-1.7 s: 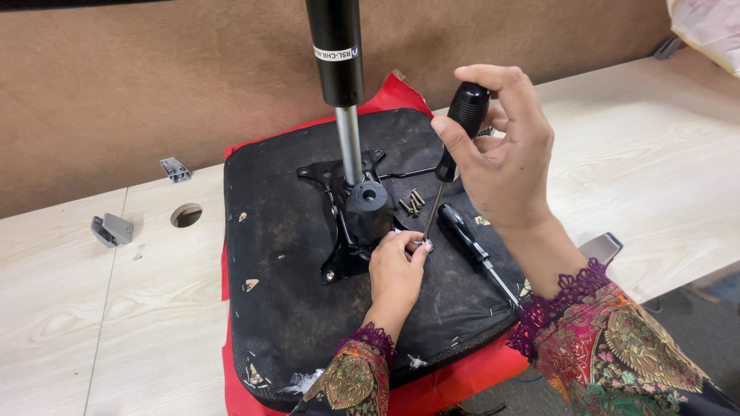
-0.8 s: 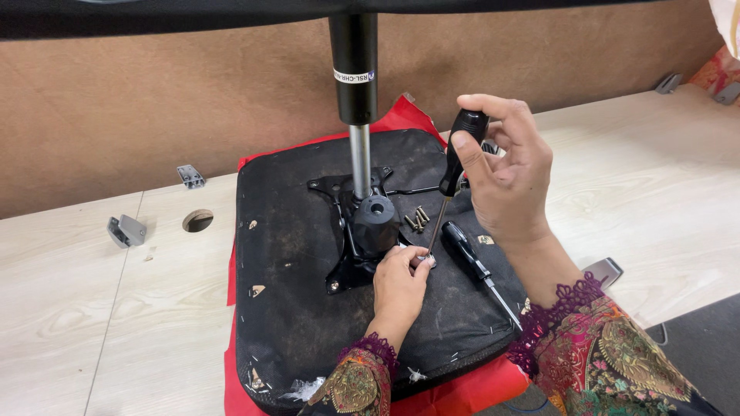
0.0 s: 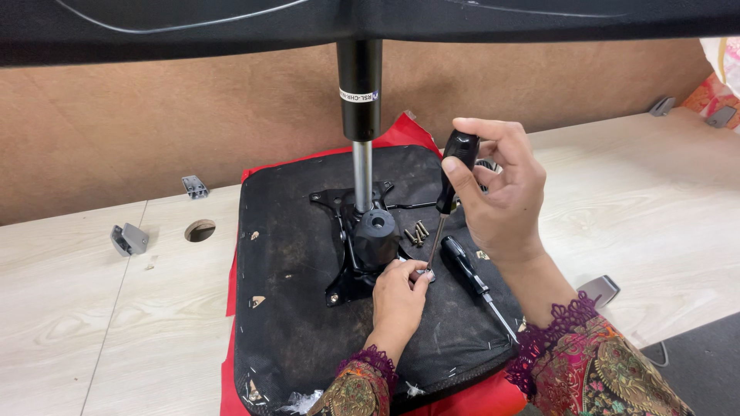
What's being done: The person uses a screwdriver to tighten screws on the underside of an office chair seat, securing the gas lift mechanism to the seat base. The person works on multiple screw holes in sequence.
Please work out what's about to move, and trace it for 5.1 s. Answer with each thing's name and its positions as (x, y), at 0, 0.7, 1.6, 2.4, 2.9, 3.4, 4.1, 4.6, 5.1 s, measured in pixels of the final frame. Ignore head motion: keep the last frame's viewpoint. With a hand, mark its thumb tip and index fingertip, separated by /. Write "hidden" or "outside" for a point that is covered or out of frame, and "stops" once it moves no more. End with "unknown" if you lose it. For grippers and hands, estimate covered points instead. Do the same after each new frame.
black ribbed-handle screwdriver: (451, 185) (437, 200) (469, 195) (467, 198) (464, 197) (458, 187) (453, 191) (457, 192) (445, 188)
right hand: (444, 159)/(458, 125) (428, 191)/(433, 151) (467, 179)/(503, 126) (458, 182)/(496, 130) (450, 184)/(490, 122) (457, 173)/(479, 116) (451, 178)/(464, 127) (447, 172)/(476, 128) (447, 179)/(455, 121)

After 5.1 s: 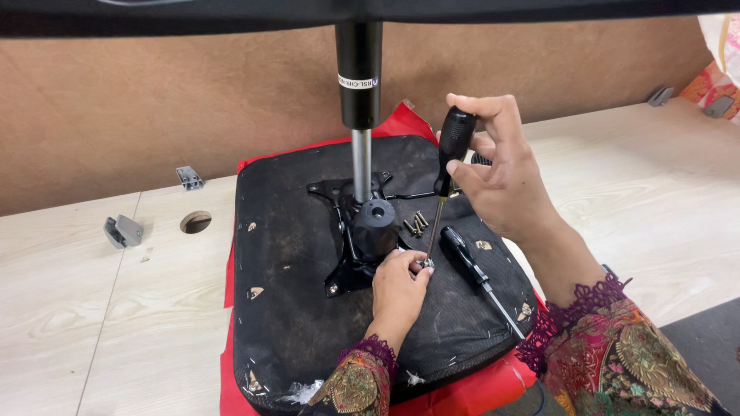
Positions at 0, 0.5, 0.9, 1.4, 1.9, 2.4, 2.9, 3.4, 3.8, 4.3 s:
black ribbed-handle screwdriver: (446, 173) (443, 185) (459, 185) (453, 184) (463, 189) (450, 189) (463, 186) (454, 186) (452, 179) (442, 179)
right hand: (448, 165)/(456, 106) (436, 172)/(459, 117) (444, 162)/(484, 121) (452, 176)/(473, 112) (444, 171)/(486, 116) (442, 180)/(470, 120) (453, 166)/(488, 115) (443, 169)/(473, 122) (436, 159)/(468, 111) (435, 170)/(454, 111)

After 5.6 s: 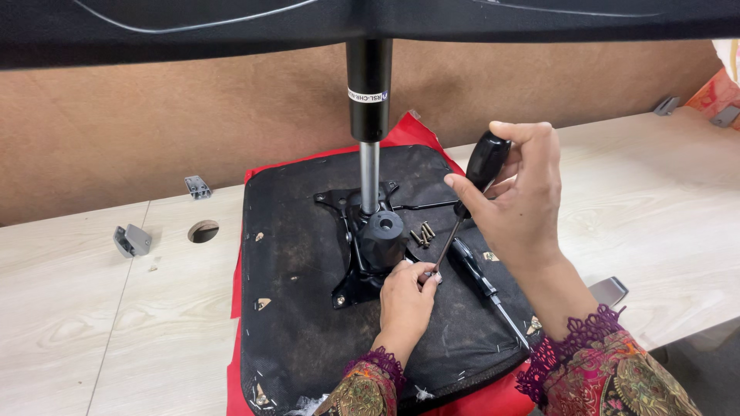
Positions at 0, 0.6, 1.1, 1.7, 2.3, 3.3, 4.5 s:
black ribbed-handle screwdriver: (469, 194) (474, 189) (476, 195) (475, 203) (484, 201) (480, 205) (464, 197)
right hand: (452, 176)/(494, 129) (474, 181)/(503, 117) (473, 185)/(502, 119) (474, 195)/(502, 132) (476, 186)/(523, 132) (463, 186)/(510, 135) (446, 173)/(488, 128)

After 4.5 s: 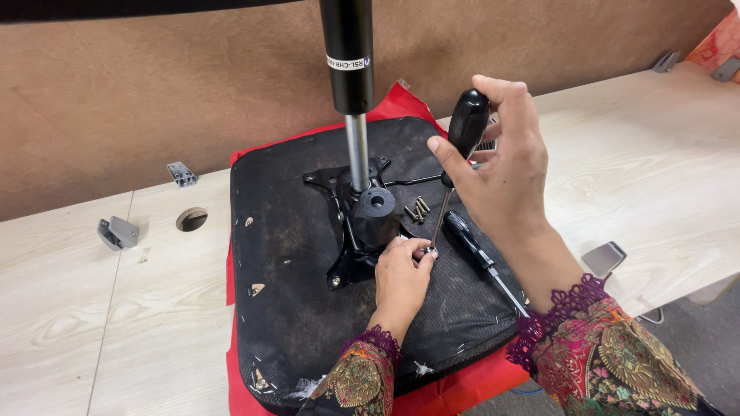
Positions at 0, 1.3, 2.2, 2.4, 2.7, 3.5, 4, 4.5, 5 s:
black ribbed-handle screwdriver: (454, 164) (467, 160) (454, 161) (453, 164) (463, 163) (464, 173) (462, 172) (458, 168) (441, 176)
right hand: (435, 140)/(477, 86) (463, 143)/(485, 86) (447, 151)/(476, 84) (451, 152)/(472, 85) (452, 145)/(497, 82) (446, 154)/(477, 89) (444, 156)/(473, 90) (458, 154)/(473, 88) (424, 163)/(446, 99)

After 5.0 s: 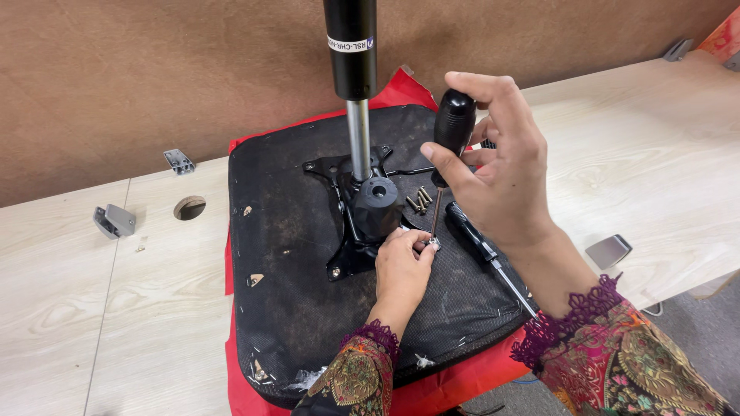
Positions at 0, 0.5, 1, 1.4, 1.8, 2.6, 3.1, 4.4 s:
black ribbed-handle screwdriver: (445, 163) (451, 156) (465, 155) (465, 159) (468, 160) (468, 161) (466, 164) (475, 163)
right hand: (427, 149)/(451, 82) (451, 143)/(469, 75) (475, 144)/(479, 69) (475, 148)/(482, 74) (475, 151)/(480, 77) (472, 147)/(482, 74) (466, 126)/(476, 80) (493, 100)/(482, 91)

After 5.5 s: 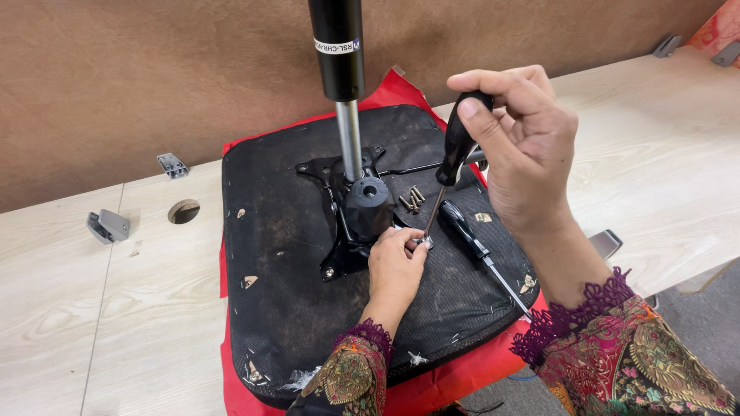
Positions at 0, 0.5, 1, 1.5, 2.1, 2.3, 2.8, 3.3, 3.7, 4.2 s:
black ribbed-handle screwdriver: (452, 162) (453, 162) (472, 155) (463, 160) (471, 152) (470, 154) (470, 156) (447, 162) (448, 159) (454, 157)
right hand: (463, 102)/(456, 81) (453, 118)/(453, 88) (457, 114)/(491, 71) (445, 117)/(484, 81) (454, 111)/(496, 70) (454, 113)/(494, 73) (459, 119)/(493, 73) (430, 129)/(450, 84) (444, 132)/(442, 83) (447, 110)/(447, 83)

